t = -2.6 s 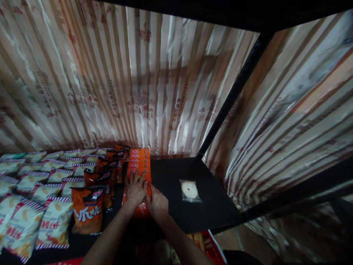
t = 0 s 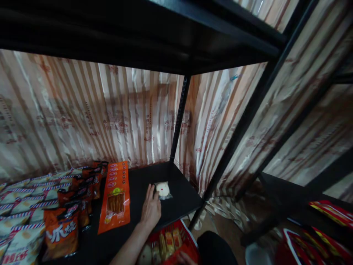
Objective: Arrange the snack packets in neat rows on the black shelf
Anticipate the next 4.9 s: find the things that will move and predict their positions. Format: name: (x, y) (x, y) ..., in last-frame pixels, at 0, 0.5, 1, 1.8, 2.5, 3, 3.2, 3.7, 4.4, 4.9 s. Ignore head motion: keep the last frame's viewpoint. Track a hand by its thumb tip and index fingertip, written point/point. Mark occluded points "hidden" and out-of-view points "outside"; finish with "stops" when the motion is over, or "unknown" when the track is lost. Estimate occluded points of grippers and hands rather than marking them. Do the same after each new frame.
orange snack stick packet: hidden hidden outside outside outside outside outside (154, 262) (149, 254) (153, 242)

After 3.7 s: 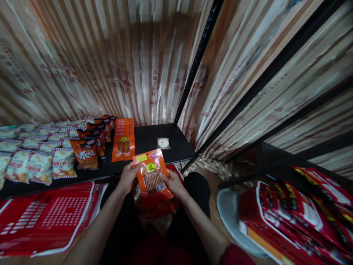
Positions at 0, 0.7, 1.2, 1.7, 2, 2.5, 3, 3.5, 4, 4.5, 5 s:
orange snack stick packet: (152, 177) (149, 174) (152, 169) (149, 171) (145, 172) (139, 173) (137, 173) (130, 166) (126, 160) (126, 155) (126, 150)
right hand: (159, 173)/(158, 173) (154, 173)/(152, 167) (159, 167)/(149, 168) (156, 169)/(150, 164) (148, 172)/(145, 166) (145, 172)/(146, 165) (143, 166)/(146, 165) (138, 160)/(139, 159) (135, 155)/(135, 153) (134, 150)/(134, 147) (134, 145)/(135, 142)

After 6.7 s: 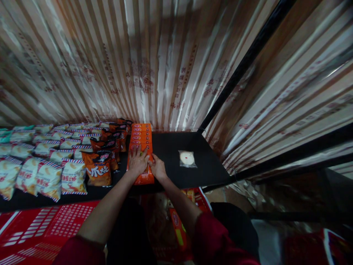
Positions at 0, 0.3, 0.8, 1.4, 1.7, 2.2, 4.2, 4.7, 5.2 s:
right hand: (149, 161)/(152, 154) (150, 161)/(152, 154) (151, 163)/(151, 155) (152, 152)/(151, 148) (152, 151)/(151, 147) (152, 143)/(152, 144) (147, 142)/(149, 143) stops

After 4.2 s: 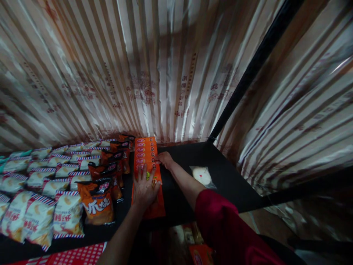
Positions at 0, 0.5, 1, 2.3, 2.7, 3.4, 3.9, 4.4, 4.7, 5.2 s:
right hand: (152, 158)/(154, 159) (154, 158)/(155, 160) (153, 158)/(155, 159) (152, 154)/(154, 156) (151, 152)/(153, 154) (151, 152)/(153, 153) (151, 151)/(153, 152) (151, 151)/(154, 150) (145, 146)/(147, 140) (131, 139)/(129, 139)

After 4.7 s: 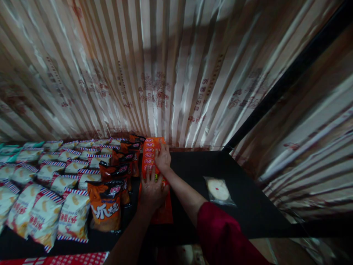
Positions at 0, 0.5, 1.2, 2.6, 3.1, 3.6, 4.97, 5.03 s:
left hand: (167, 185)/(163, 172) (167, 187)/(164, 171) (166, 188)/(164, 171) (162, 181)/(161, 172) (161, 177)/(161, 170) (164, 178)/(161, 168) stops
right hand: (157, 149)/(158, 143) (143, 140)/(140, 140) (143, 140)/(139, 141) (170, 169)/(162, 174) (179, 168)/(168, 171) (172, 159)/(164, 158) (168, 152)/(164, 149) (169, 151)/(164, 148)

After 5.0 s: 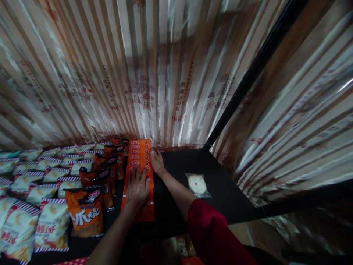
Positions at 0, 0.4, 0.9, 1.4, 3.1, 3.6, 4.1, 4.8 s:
left hand: (148, 179)/(146, 168) (148, 179)/(146, 168) (148, 179)/(146, 168) (149, 179)/(146, 168) outside outside unknown

